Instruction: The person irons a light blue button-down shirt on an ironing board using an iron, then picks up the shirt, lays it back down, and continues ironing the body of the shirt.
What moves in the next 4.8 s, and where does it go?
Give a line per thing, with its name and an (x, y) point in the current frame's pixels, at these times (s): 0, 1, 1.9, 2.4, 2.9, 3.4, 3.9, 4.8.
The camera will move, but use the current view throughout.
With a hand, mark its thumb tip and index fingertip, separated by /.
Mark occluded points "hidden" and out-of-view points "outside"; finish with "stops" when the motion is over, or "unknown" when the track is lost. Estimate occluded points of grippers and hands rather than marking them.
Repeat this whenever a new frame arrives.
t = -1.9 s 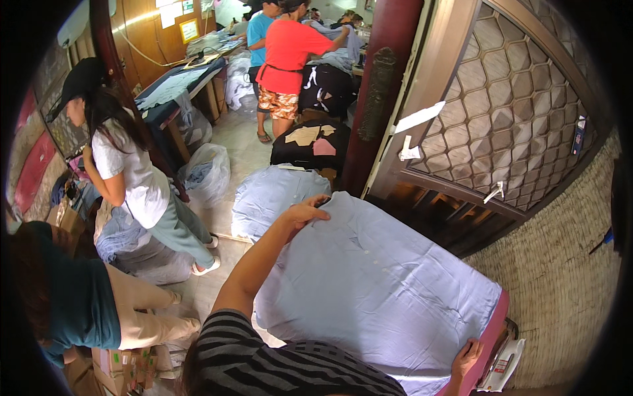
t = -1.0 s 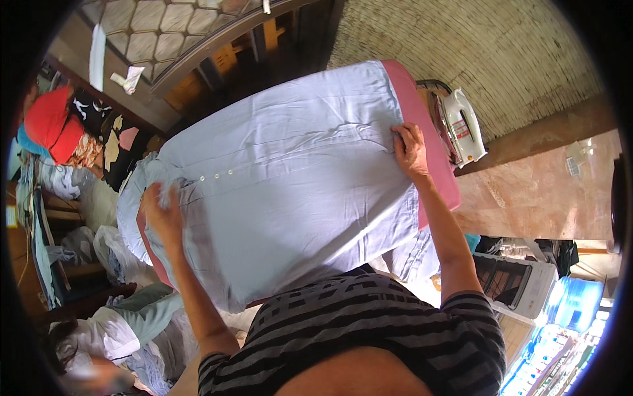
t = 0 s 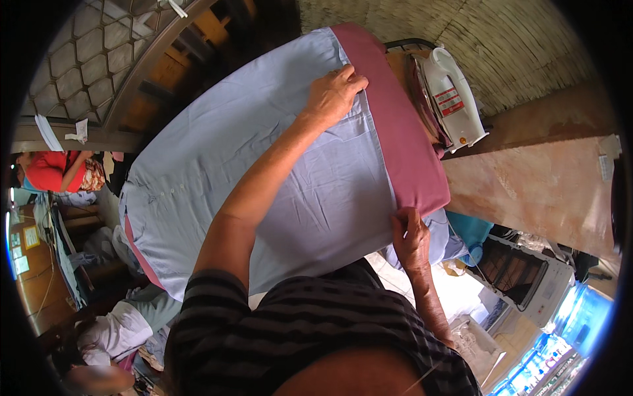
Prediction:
light blue button-down shirt: (267, 163) (249, 179) (241, 178) (234, 186) (242, 186) (236, 184) (235, 191) (241, 186)
white clothes iron: (447, 99) (437, 124) (366, 118) (367, 114) (344, 92) (342, 117) (361, 134) (333, 96)
left hand: (356, 87)/(360, 87) (313, 118)/(305, 102) (300, 111)/(297, 109) (279, 114)/(271, 109) (306, 148)/(304, 142) (296, 150)/(292, 145) (252, 128)/(247, 129) (247, 132)/(243, 134)
right hand: (394, 218)/(401, 210) (441, 101)/(448, 94) (358, 94)/(375, 87) (369, 106)/(369, 87) (340, 83)/(347, 69) (327, 104)/(347, 94) (355, 118)/(368, 108) (348, 91)/(341, 72)

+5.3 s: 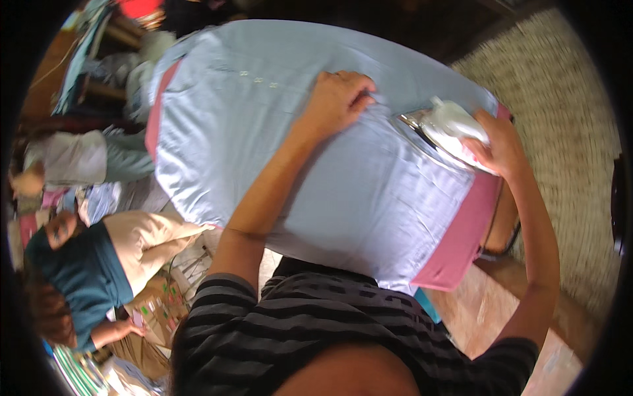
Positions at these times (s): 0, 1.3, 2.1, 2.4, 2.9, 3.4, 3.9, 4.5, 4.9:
light blue button-down shirt: (315, 147) (303, 130) (283, 134) (276, 133) (284, 126) (280, 128) (300, 138) (308, 139) (293, 152)
white clothes iron: (450, 137) (412, 121) (334, 81) (327, 79) (317, 70) (336, 74) (428, 102) (451, 170) (448, 186)
left hand: (369, 98)/(369, 93) (202, 56)/(199, 63) (208, 55)/(204, 63) (208, 54)/(205, 61) (208, 55)/(206, 62) (210, 56)/(206, 63) (209, 54)/(205, 61) (207, 49)/(205, 54) (208, 55)/(195, 54)
right hand: (461, 140)/(474, 124) (427, 129)/(439, 109) (334, 75)/(353, 63) (323, 70)/(344, 57) (307, 65)/(327, 51) (333, 69)/(350, 54) (420, 91)/(437, 79) (459, 157)/(473, 158) (455, 167)/(465, 171)

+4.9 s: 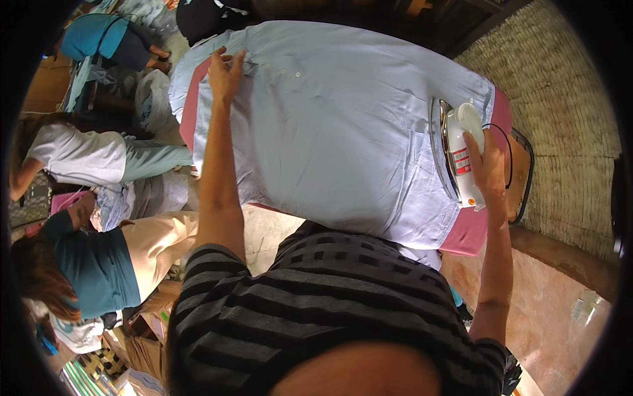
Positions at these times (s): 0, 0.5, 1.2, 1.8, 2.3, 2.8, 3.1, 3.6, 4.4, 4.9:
light blue button-down shirt: (331, 134) (331, 134) (336, 130) (331, 126) (330, 127) (328, 134) (321, 113) (330, 125) (339, 126) (339, 126)
white clothes iron: (463, 155) (458, 161) (450, 120) (368, 86) (349, 91) (345, 98) (357, 100) (359, 111) (380, 143) (457, 169)
left hand: (243, 53)/(227, 53) (282, 74)/(271, 80) (274, 72)/(267, 74) (269, 79)/(264, 82) (271, 77)/(265, 80) (275, 78)/(271, 82) (279, 74)/(273, 78) (275, 77)/(270, 79) (320, 88)/(312, 66) (358, 99)/(352, 72)
right hand: (467, 138)/(475, 142) (465, 140)/(472, 147) (449, 109)/(460, 105) (359, 74)/(373, 68) (340, 81)/(358, 76) (345, 89)/(361, 81) (344, 85)/(357, 77) (350, 90)/(368, 92) (386, 129)/(392, 130) (473, 153)/(470, 164)

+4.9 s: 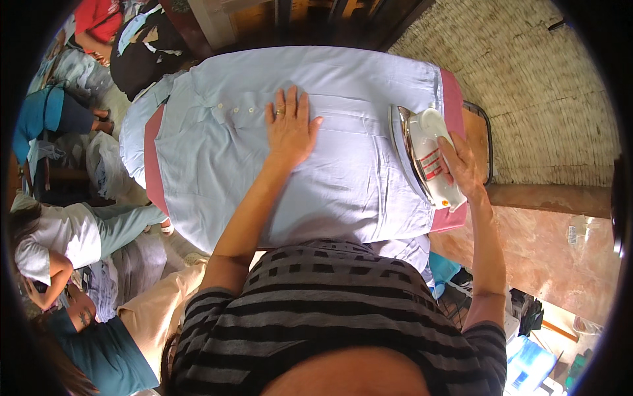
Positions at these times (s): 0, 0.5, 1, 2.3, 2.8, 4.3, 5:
white clothes iron: (428, 158) (404, 139) (384, 118) (420, 149) (432, 171) (441, 159) (429, 100)
left hand: (318, 117)/(306, 92) (301, 117)/(292, 93) unknown
right hand: (440, 140)/(438, 150) (410, 123)/(409, 122) (379, 93)/(383, 100) (433, 148)/(434, 127) (442, 172)/(445, 153) (451, 156)/(452, 145) (432, 84)/(434, 78)

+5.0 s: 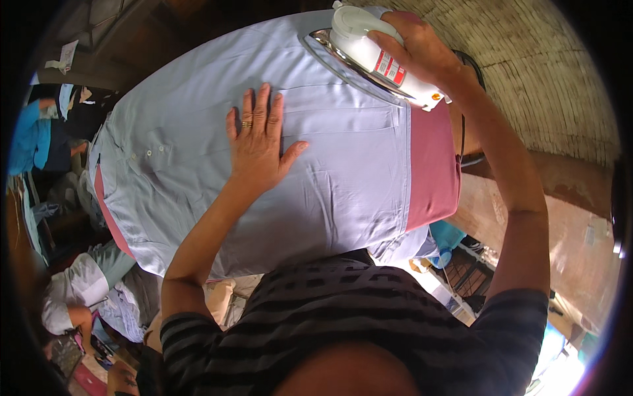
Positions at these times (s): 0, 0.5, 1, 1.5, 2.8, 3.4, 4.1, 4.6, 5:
white clothes iron: (378, 59) (389, 71) (378, 107) (332, 129) (214, 163) (180, 178) (259, 169) (351, 155) (354, 135)
left hand: (304, 142)/(280, 96) (299, 138)/(265, 94) (258, 138)/(221, 112) (173, 154)/(151, 148) (146, 146)/(144, 154) (147, 143)/(144, 151) (204, 145)/(180, 122) (237, 141)/(215, 112) (281, 135)/(261, 103)
right hand: (375, 36)/(380, 25) (395, 58)/(400, 47) (376, 89)/(388, 76) (320, 103)/(337, 93) (197, 142)/(217, 141) (160, 154)/(175, 153) (257, 141)/(267, 146) (361, 133)/(370, 146) (361, 121)/(361, 116)

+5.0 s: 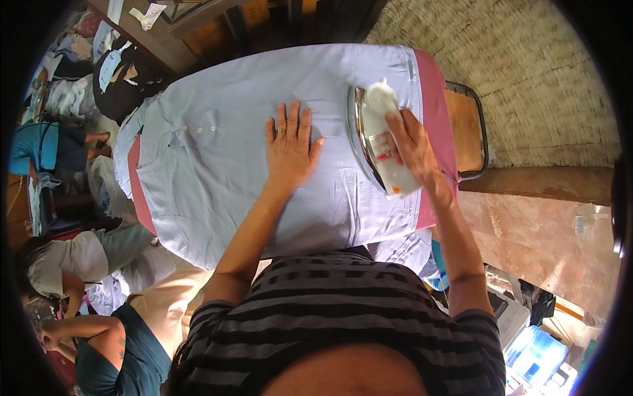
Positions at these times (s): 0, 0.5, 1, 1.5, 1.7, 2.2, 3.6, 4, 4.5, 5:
white clothes iron: (383, 141) (411, 182) (416, 115) (401, 88) (407, 94) (417, 106) (277, 152) (244, 162) (242, 156) (310, 161)
left hand: (321, 138)/(308, 109) (322, 143)/(311, 112) (327, 145)/(314, 113) (323, 143)/(307, 111) (321, 143)/(304, 110) (317, 141)/(302, 109) (214, 149)/(195, 135) (194, 127)/(186, 131) (193, 127)/(185, 131) (255, 135)/(240, 111)
right hand: (389, 129)/(388, 127) (420, 186)/(421, 166) (427, 92)/(430, 92) (403, 72)/(409, 66) (409, 82)/(414, 77) (416, 94)/(418, 86) (262, 131)/(280, 123) (230, 132)/(241, 140) (230, 135)/(242, 138) (308, 137)/(315, 142)

